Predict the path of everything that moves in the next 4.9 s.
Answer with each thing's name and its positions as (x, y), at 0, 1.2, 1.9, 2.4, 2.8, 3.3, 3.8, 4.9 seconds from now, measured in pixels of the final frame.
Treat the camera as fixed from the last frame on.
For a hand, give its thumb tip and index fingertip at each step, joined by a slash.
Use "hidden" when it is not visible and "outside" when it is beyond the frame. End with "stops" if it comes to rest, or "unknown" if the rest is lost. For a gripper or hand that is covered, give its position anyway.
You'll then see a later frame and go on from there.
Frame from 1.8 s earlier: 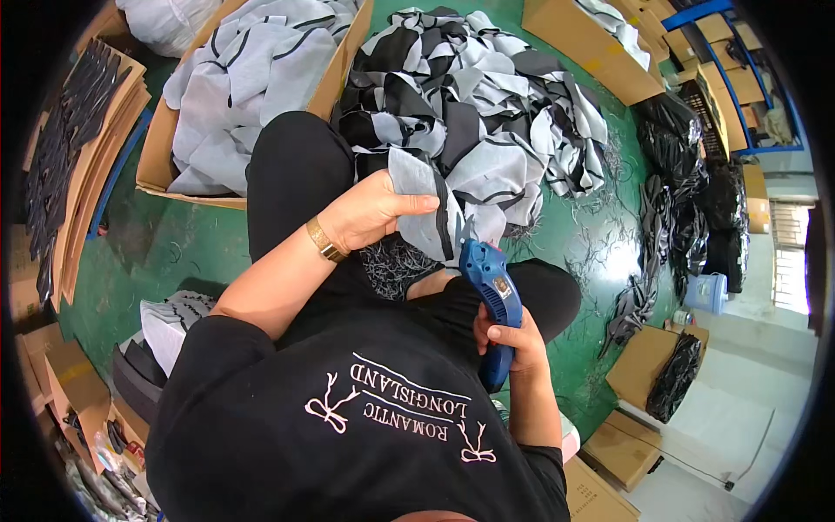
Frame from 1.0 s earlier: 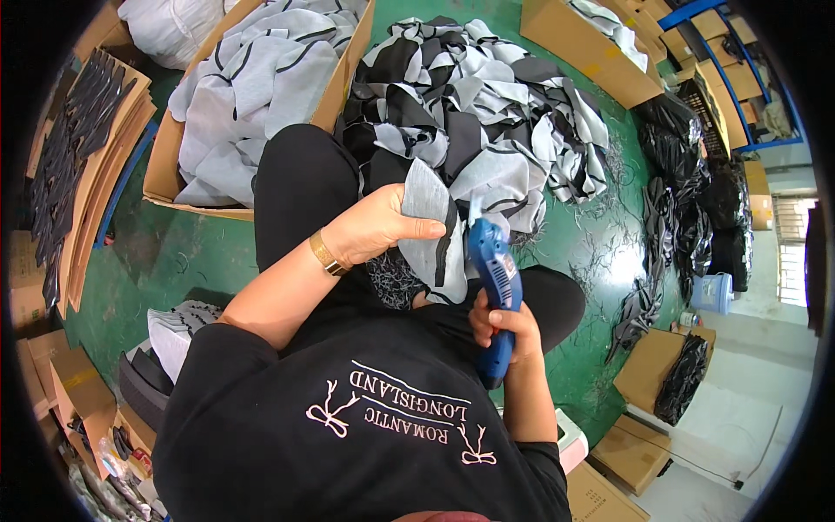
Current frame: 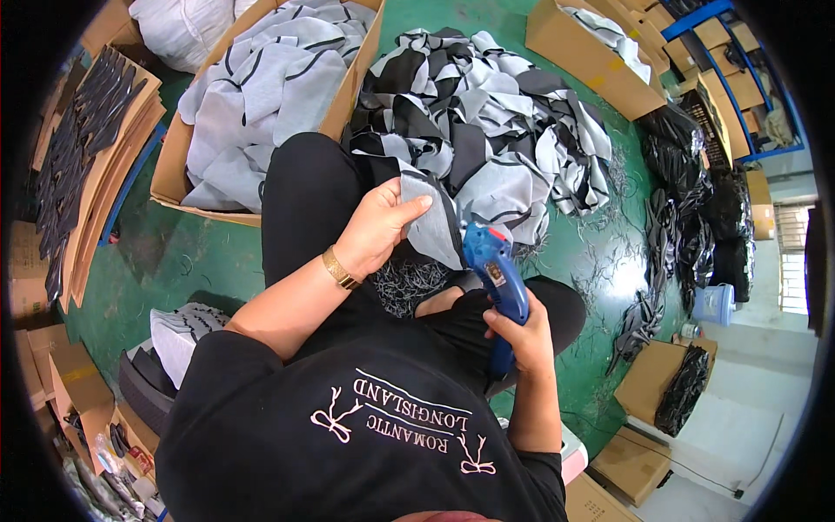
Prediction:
blue electric scissors: (502, 284) (498, 282) (552, 255) (550, 243) (549, 242) (531, 237) (509, 240) (491, 233)
gray and black fabric piece: (431, 219) (420, 262) (338, 103) hidden hidden hidden hidden hidden
gray and black fabric piece: hidden (417, 203) (417, 203) (417, 203) (429, 216) (479, 247) (452, 272) (448, 216)
left hand: (429, 198)/(435, 190) (413, 254)/(426, 248) (268, 98)/(263, 99) (439, 173)/(437, 156) (412, 178)/(420, 179) (457, 202)/(446, 207) (443, 208)/(440, 217) (437, 209)/(461, 220)
right hand: (487, 315)/(495, 295) (488, 316)/(485, 296) (539, 278)/(534, 264) (542, 257)/(534, 248) (543, 252)/(534, 245) (518, 249)/(514, 227) (503, 247)/(493, 227) (467, 254)/(482, 241)

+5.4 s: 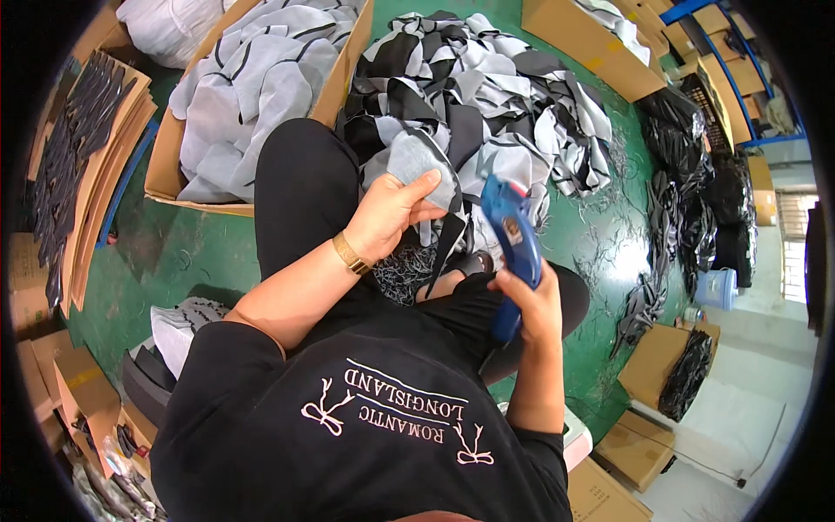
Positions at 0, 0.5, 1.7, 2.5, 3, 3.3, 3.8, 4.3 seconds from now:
blue electric scissors: (517, 248) (489, 273) (514, 204) (503, 277) (508, 274) (511, 273) (506, 256) (494, 193)
gray and black fabric piece: (417, 170) (416, 172) (442, 185) (433, 174) (425, 173) (432, 180) (435, 194) (447, 219)
left hand: (436, 174)/(444, 178) (430, 165)/(442, 169) (455, 222)/(465, 209) (441, 184)/(440, 163) (442, 195)/(444, 167) (447, 197)/(446, 179) (439, 225)/(446, 209) (458, 254)/(468, 225)
right hand: (499, 274)/(504, 257) (475, 301)/(481, 283) (485, 234)/(504, 217) (486, 309)/(493, 289) (491, 305)/(496, 286) (495, 303)/(501, 283) (490, 289)/(493, 269) (468, 227)/(487, 209)

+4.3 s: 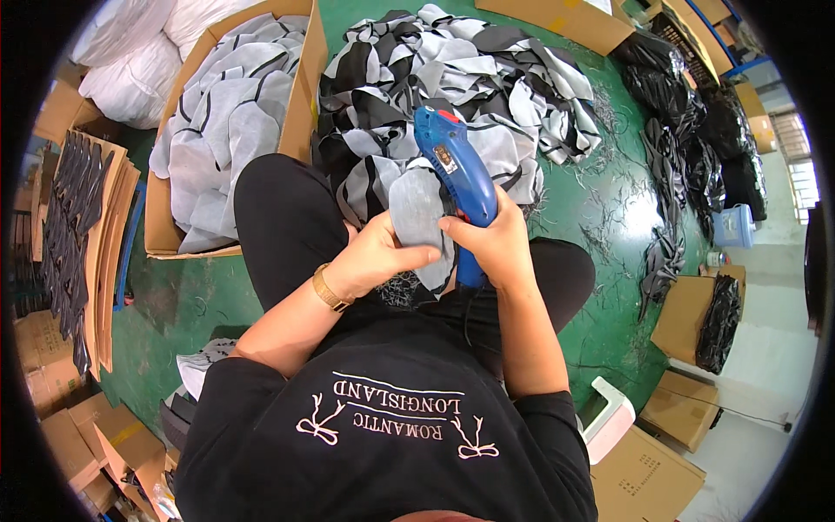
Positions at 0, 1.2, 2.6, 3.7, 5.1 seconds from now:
blue electric scissors: (463, 183) (493, 264) (500, 267) (506, 271) (492, 215)
left hand: (436, 253)/(443, 220) (432, 205)/(437, 183) (425, 196)/(429, 184) (423, 223)/(426, 209) (422, 169)/(436, 169)
right hand: (443, 223)/(461, 199) (492, 299)/(483, 290) (490, 302)/(495, 277) (497, 307)/(497, 283) (476, 258)/(482, 233)

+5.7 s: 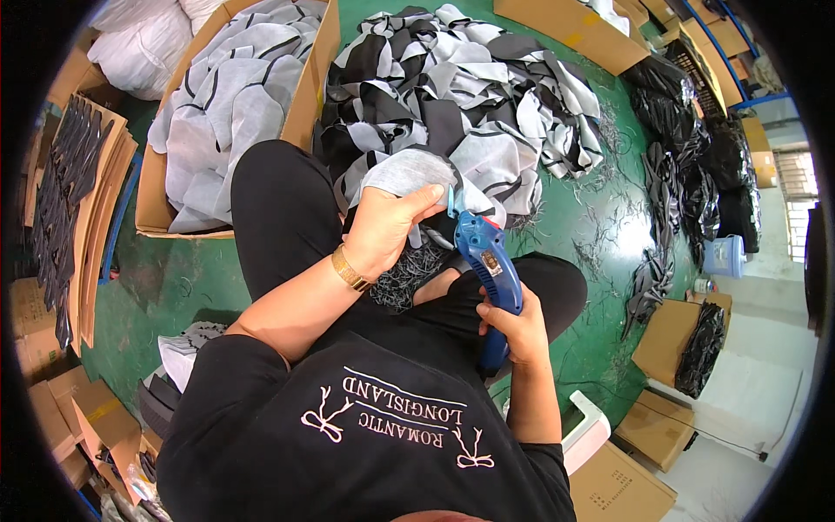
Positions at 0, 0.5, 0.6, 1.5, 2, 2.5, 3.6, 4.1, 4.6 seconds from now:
blue electric scissors: (496, 274) (508, 275) (511, 275) (486, 201) (521, 263) (512, 268) (503, 278) (504, 271) (549, 208)
gray and black fabric piece: (417, 180) (416, 188) (420, 190) (440, 226) (441, 216) (443, 218) (426, 226) (417, 247) (267, 103)
left hand: (436, 188)/(437, 168) (436, 202)/(447, 190) (433, 208)/(445, 200) (453, 259)/(470, 227) (444, 199)/(453, 185) (448, 211)/(458, 191) (430, 207)/(433, 203) (427, 233)/(430, 225) (184, 110)/(193, 98)
right hand: (479, 311)/(484, 290) (495, 312)/(497, 291) (498, 313)/(500, 292) (467, 242)/(483, 220) (510, 298)/(503, 285) (501, 303)/(493, 287) (494, 311)/(495, 289) (494, 307)/(495, 281) (536, 232)/(529, 218)

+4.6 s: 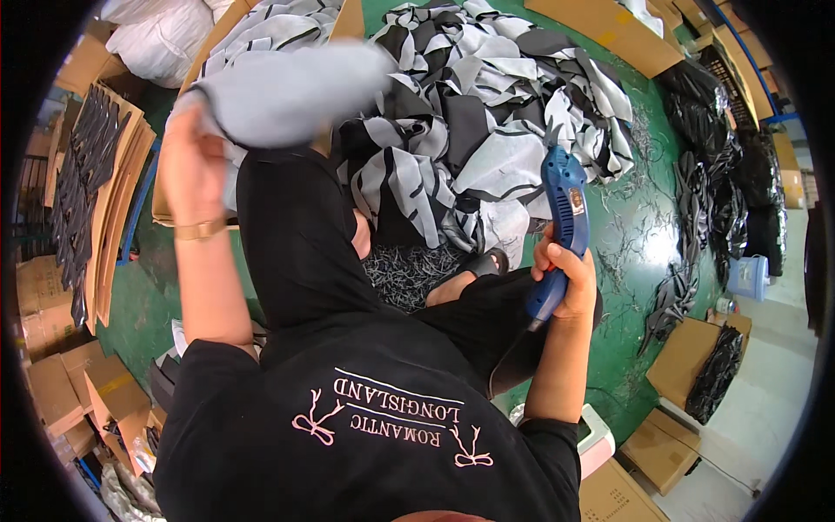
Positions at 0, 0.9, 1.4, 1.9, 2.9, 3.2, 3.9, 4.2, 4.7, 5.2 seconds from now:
blue electric scissors: (569, 222) (563, 215) (546, 232) (539, 231) (493, 223) (536, 242) (503, 288) (507, 289) (511, 284) (527, 218)
gray and black fabric piece: (287, 94) (225, 102) stops
gray and black fabric piece: (407, 189) (426, 194) (435, 214) (438, 217) (437, 209) (394, 182) (402, 185) (400, 181) (395, 187) (434, 199)
left hand: (191, 108)/(201, 96) (414, 173)/(412, 171) (433, 205)/(435, 205) (451, 231)/(441, 237) (457, 225)/(468, 201) (430, 184)/(434, 172) (438, 184)/(442, 189) (441, 190)/(445, 191) (445, 202)/(449, 200) (458, 236)/(467, 224)
right hand: (552, 247)/(547, 230) (550, 236)/(544, 223) (531, 253)/(528, 239) (525, 252)/(521, 238) (465, 259)/(483, 225) (508, 275)/(522, 251) (482, 324)/(494, 302) (487, 323)/(498, 302) (490, 323)/(499, 299) (491, 260)/(519, 235)

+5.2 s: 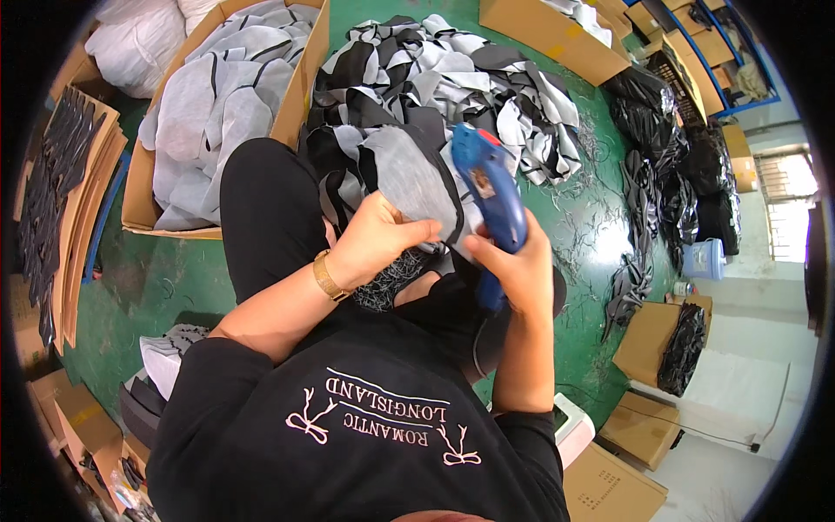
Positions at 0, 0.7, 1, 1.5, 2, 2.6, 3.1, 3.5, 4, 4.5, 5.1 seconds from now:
blue electric scissors: (494, 202) (483, 280) (480, 273) (486, 267) (489, 257) (474, 182) (490, 265) (486, 268) (497, 238) (488, 265) (492, 259)
gray and black fabric piece: (417, 185) (398, 174) (396, 174) (406, 189) (407, 201) (428, 220) (412, 213) (420, 214) (430, 209) (422, 197) (417, 200)
left hand: (436, 220)/(442, 211) (411, 172)/(412, 161) (414, 174)/(416, 160) (419, 188)/(421, 173) (420, 211)/(423, 196) (443, 222)/(449, 202) (428, 171)/(434, 162) (440, 187)/(446, 164) (449, 199)/(459, 170) (430, 174)/(434, 160) (430, 198)/(434, 175)
right hand: (466, 240)/(487, 220) (471, 315)/(478, 292) (471, 311)/(476, 287) (473, 305)/(479, 278) (475, 296)/(479, 273) (450, 223)/(470, 203) (489, 301)/(477, 288) (484, 305)/(470, 289) (491, 270)/(478, 258) (476, 300)/(483, 277) (483, 296)/(484, 275)

